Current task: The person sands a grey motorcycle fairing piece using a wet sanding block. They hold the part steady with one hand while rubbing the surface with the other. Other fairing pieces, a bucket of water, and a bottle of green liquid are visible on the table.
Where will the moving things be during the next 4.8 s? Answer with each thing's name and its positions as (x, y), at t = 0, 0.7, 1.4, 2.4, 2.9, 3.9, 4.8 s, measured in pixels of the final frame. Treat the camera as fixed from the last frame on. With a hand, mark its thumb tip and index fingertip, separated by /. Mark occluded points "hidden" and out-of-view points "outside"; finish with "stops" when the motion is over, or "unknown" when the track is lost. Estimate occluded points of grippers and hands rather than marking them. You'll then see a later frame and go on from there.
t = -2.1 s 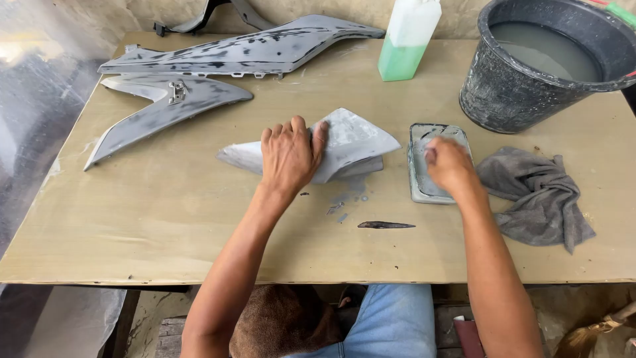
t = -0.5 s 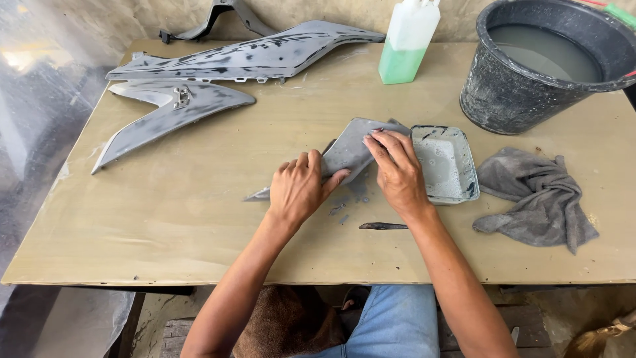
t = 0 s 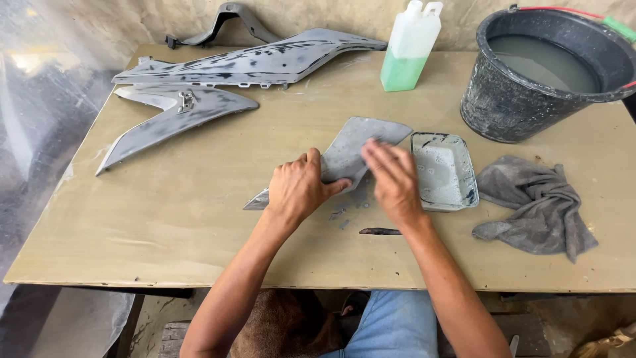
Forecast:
grey angular fairing piece: (338, 162) (339, 174) (342, 179) (348, 186) stops
small piece of sandpaper: (373, 144) (366, 150) (351, 167) (362, 171) (382, 152) (374, 162) (392, 146)
left hand: (345, 185)/(312, 169) (355, 195)/(313, 185) (356, 198)/(321, 157) (366, 220)/(328, 162) stops
right hand: (371, 162)/(359, 150) (375, 169)/(351, 158) (359, 180)/(339, 176) (373, 183)/(351, 180) (387, 167)/(368, 158) (380, 175)/(361, 166) (402, 161)/(383, 151)

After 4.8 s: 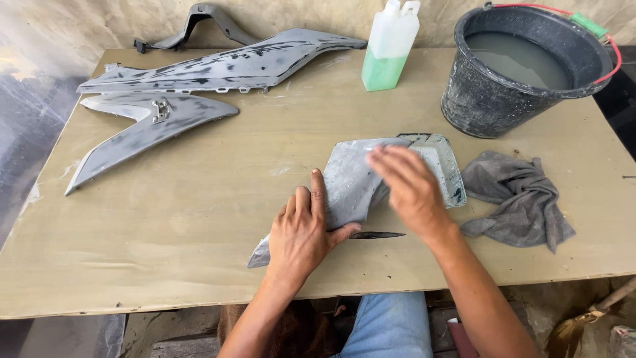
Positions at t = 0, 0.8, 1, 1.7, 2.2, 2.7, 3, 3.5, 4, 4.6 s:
small piece of sandpaper: (377, 152) (356, 169) (372, 153) (383, 138) (344, 171) (357, 141) (359, 138) (354, 150) (345, 170) (356, 172)
right hand: (388, 167)/(368, 157) (367, 183)/(344, 176) (386, 166)/(361, 158) (391, 155)/(370, 143) (347, 213)/(330, 179) (339, 205)/(343, 147) (345, 198)/(349, 144) (340, 212)/(342, 155) (357, 196)/(337, 177) (360, 185)/(342, 179)

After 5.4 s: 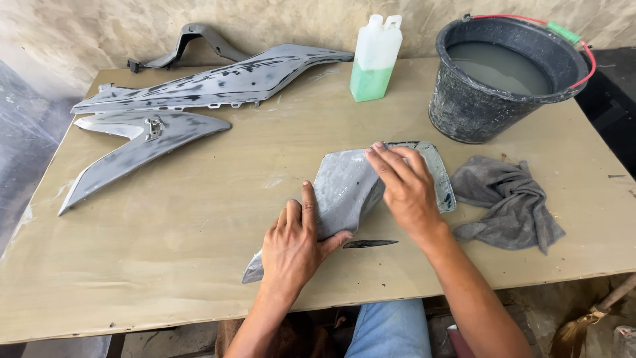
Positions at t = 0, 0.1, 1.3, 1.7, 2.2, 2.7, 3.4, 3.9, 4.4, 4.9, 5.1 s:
small piece of sandpaper: (378, 148) (364, 158) (357, 163) (362, 154) (348, 169) (346, 172) (372, 152) (364, 165) (359, 162) (334, 201) (359, 166)
right hand: (379, 167)/(361, 156) (372, 172)/(354, 162) (367, 180)/(345, 169) (375, 171)/(350, 159) (366, 184)/(337, 175) (359, 186)/(333, 180) (380, 164)/(360, 156) (380, 175)/(357, 166) (373, 173)/(350, 170) (341, 211)/(326, 213) (372, 178)/(353, 175)

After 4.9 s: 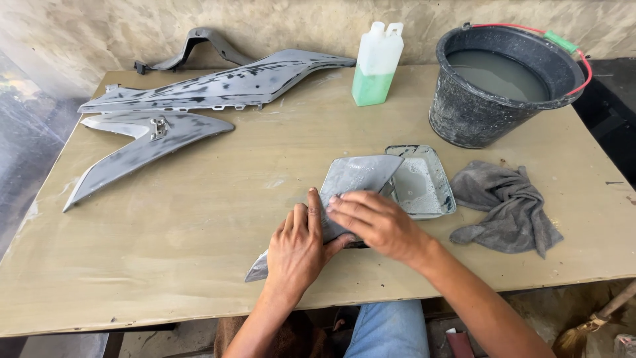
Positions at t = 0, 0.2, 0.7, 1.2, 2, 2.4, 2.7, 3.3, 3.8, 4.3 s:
small piece of sandpaper: (335, 202) (360, 168) (340, 198) (366, 164) (367, 166) (363, 168) (343, 197) (350, 183) (334, 200) (357, 174)
left hand: (350, 240)/(312, 190) (350, 232)/(309, 188) (346, 233)/(312, 188) (344, 237)/(315, 185) (341, 238)/(313, 185) (341, 239)/(312, 184) (338, 239)/(310, 183) stops
right hand: (342, 212)/(327, 214) (373, 180)/(354, 176) (344, 212)/(326, 210) (373, 176)/(354, 168) (378, 178)/(357, 168) (373, 181)/(356, 171) (352, 209)/(333, 204) (352, 195)/(334, 189) (341, 210)/(323, 206) (365, 182)/(346, 178)

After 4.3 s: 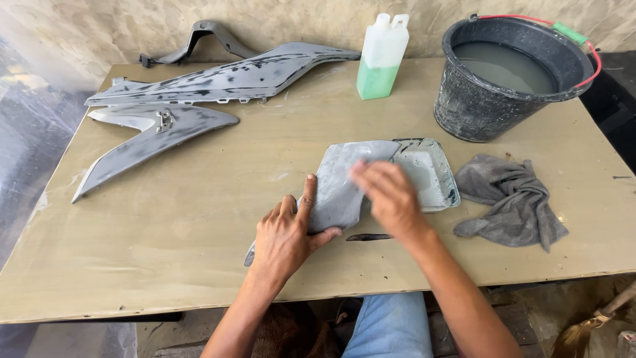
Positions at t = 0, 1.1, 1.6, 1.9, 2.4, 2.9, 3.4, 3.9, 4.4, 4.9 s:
small piece of sandpaper: (359, 167) (350, 178) (381, 163) (369, 162) (360, 166) (366, 160) (353, 180) (362, 161) (341, 190) (339, 190)
right hand: (366, 175)/(348, 171) (359, 186)/(341, 186) (376, 172)/(381, 163) (376, 169)/(365, 167) (366, 180)/(353, 172) (371, 179)/(361, 172) (356, 193)/(344, 183) (374, 184)/(353, 169) (346, 208)/(329, 201) (345, 207)/(325, 202)

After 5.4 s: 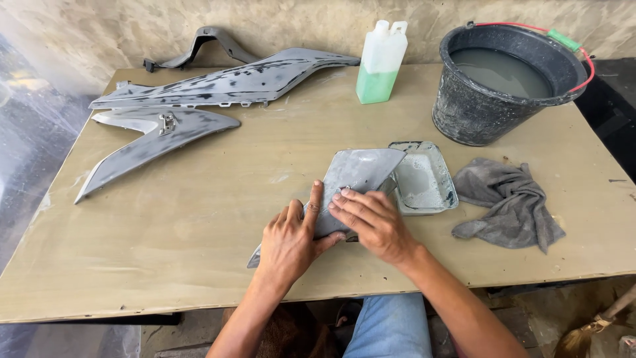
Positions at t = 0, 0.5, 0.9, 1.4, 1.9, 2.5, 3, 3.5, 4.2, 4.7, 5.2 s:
small piece of sandpaper: (344, 192) (353, 181) (351, 190) (366, 164) (360, 173) (339, 196) (364, 165) (360, 171) (371, 175) (375, 176) (351, 168)
right hand: (344, 214)/(329, 209) (360, 191)/(342, 188) (359, 203)/(341, 199) (374, 176)/(358, 170) (369, 183)/(347, 180) (351, 205)/(327, 208) (380, 175)/(354, 174) (375, 184)/(350, 181) (389, 182)/(362, 185) (395, 178)/(370, 188) (372, 171)/(347, 181)

